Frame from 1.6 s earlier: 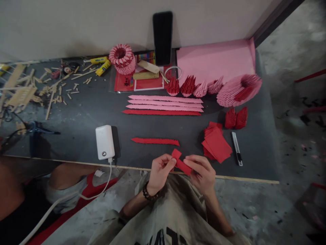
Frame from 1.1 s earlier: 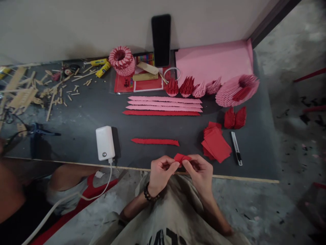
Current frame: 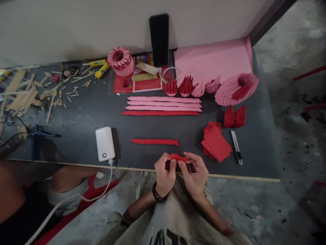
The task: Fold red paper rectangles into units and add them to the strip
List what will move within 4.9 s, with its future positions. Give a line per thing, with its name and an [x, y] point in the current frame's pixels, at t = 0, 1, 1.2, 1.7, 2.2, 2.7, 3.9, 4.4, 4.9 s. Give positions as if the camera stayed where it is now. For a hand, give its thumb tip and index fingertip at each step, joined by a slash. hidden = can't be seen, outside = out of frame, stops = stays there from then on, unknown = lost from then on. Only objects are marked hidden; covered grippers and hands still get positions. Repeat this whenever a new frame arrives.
red paper piece: [179, 159] [178, 161] [176, 157] [175, 160] stops
left hand: [175, 158]/[177, 162] [176, 159]/[176, 158] [174, 156]/[172, 160] [171, 158]/[174, 164] [175, 159]/[176, 160] [173, 155]/[177, 161] [177, 160]/[177, 162] [179, 163]/[179, 166] [178, 163]/[177, 161]
right hand: [180, 161]/[184, 155] [186, 171]/[184, 152] [180, 164]/[180, 161] [179, 161]/[178, 163] [178, 161]/[179, 160] [182, 165]/[176, 163] [180, 161]/[178, 161] stops

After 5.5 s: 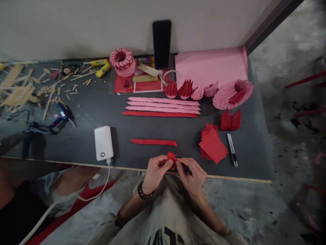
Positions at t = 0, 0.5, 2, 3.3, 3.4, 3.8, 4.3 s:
right hand: [180, 164]/[176, 161] [180, 170]/[176, 168] [180, 163]/[179, 162] [180, 161]/[178, 157] [181, 161]/[178, 159] [183, 161]/[179, 156] [179, 160]/[177, 159]

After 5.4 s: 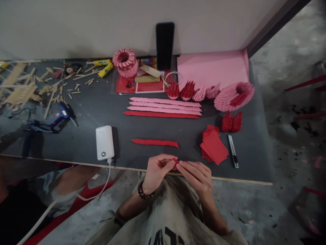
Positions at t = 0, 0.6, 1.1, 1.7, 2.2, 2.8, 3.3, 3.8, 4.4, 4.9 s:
red paper piece: [175, 163] [180, 164] [179, 165] [190, 162] [187, 163] [185, 163] [186, 167] [183, 173] [182, 171] [180, 166]
short strip of red folded units: [155, 142] [155, 142] [155, 142] [155, 144] [154, 158] [157, 158] [156, 160] [153, 162] [153, 162] [152, 159]
left hand: [177, 162]/[176, 159] [178, 166]/[180, 165] [177, 169]/[178, 167] [175, 149]/[177, 143] [174, 165]/[180, 159] [179, 166]/[182, 161] [174, 168]/[177, 168] [173, 172]/[172, 171] [174, 176]/[178, 174] [173, 168]/[179, 166]
right hand: [183, 171]/[176, 169] [179, 164]/[180, 162] [183, 162]/[182, 163] [192, 159]/[188, 159] [182, 162]/[186, 153] [187, 166]/[181, 158] [188, 168]/[184, 167] [183, 174]/[181, 173] [186, 176]/[177, 167] [182, 168]/[180, 166]

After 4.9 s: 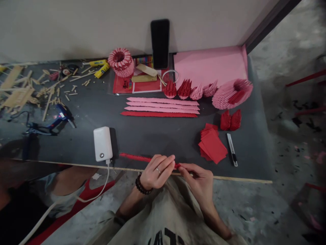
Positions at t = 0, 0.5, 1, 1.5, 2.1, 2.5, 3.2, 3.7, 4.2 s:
short strip of red folded units: [149, 160] [150, 160] [154, 151] [154, 147] stops
red paper piece: [214, 146] [214, 146] [214, 146] [214, 145] [214, 146] [186, 164] [174, 160] stops
left hand: [171, 168]/[177, 166] [173, 165]/[178, 161] [173, 159]/[176, 148] [141, 151]/[151, 145] [158, 157]/[163, 147] [179, 168]/[180, 159] [173, 163]/[171, 164] [171, 159]/[169, 159] [170, 159]/[170, 163]
right hand: [180, 168]/[178, 165] [179, 164]/[178, 164] [185, 157]/[185, 156] [211, 157]/[210, 147] [207, 157]/[208, 153] [192, 170]/[187, 168] [181, 162]/[182, 162] [183, 159]/[188, 152] [184, 157]/[189, 153]

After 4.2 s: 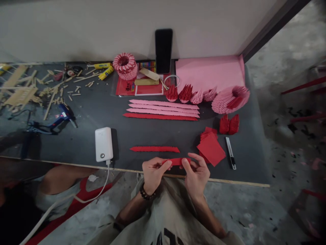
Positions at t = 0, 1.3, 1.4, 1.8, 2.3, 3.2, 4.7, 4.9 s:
red paper piece: [176, 162] [176, 162] [176, 163] [175, 164] [176, 163] [178, 169] [175, 163] [174, 164]
left hand: [170, 160]/[170, 164] [170, 171]/[167, 160] [169, 170]/[168, 155] [170, 164]/[169, 167] [171, 161]/[168, 161] [176, 165]/[171, 172] [172, 161]/[169, 167] [171, 163]/[170, 168]
right hand: [184, 159]/[188, 155] [175, 164]/[176, 171] [176, 164]/[178, 172] [172, 168]/[171, 173] [173, 168]/[173, 172] [180, 173]/[179, 167] [176, 163]/[177, 163] [173, 165]/[174, 162]

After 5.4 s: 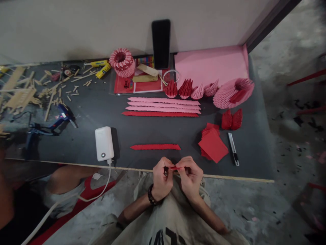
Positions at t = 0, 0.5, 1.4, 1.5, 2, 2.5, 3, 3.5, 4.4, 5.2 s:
red paper piece: [175, 168] [174, 159] [171, 160] [171, 160] [170, 161] [169, 162] [170, 161] [173, 159] [172, 161] [167, 161]
left hand: [174, 166]/[174, 170] [174, 162]/[173, 162] [172, 159]/[173, 157] [172, 158]/[174, 158] [173, 158]/[174, 161] [173, 159]/[174, 161] [173, 157]/[174, 160] [178, 162]/[178, 163] [175, 164]/[176, 167] [172, 162]/[173, 161]
right hand: [179, 165]/[177, 167] [182, 171]/[181, 154] [177, 163]/[176, 166] [177, 163]/[177, 165] [178, 166]/[176, 164] [179, 170]/[172, 168] [177, 161]/[176, 165] [179, 161]/[178, 160] [182, 168]/[182, 165] [178, 166]/[177, 164]

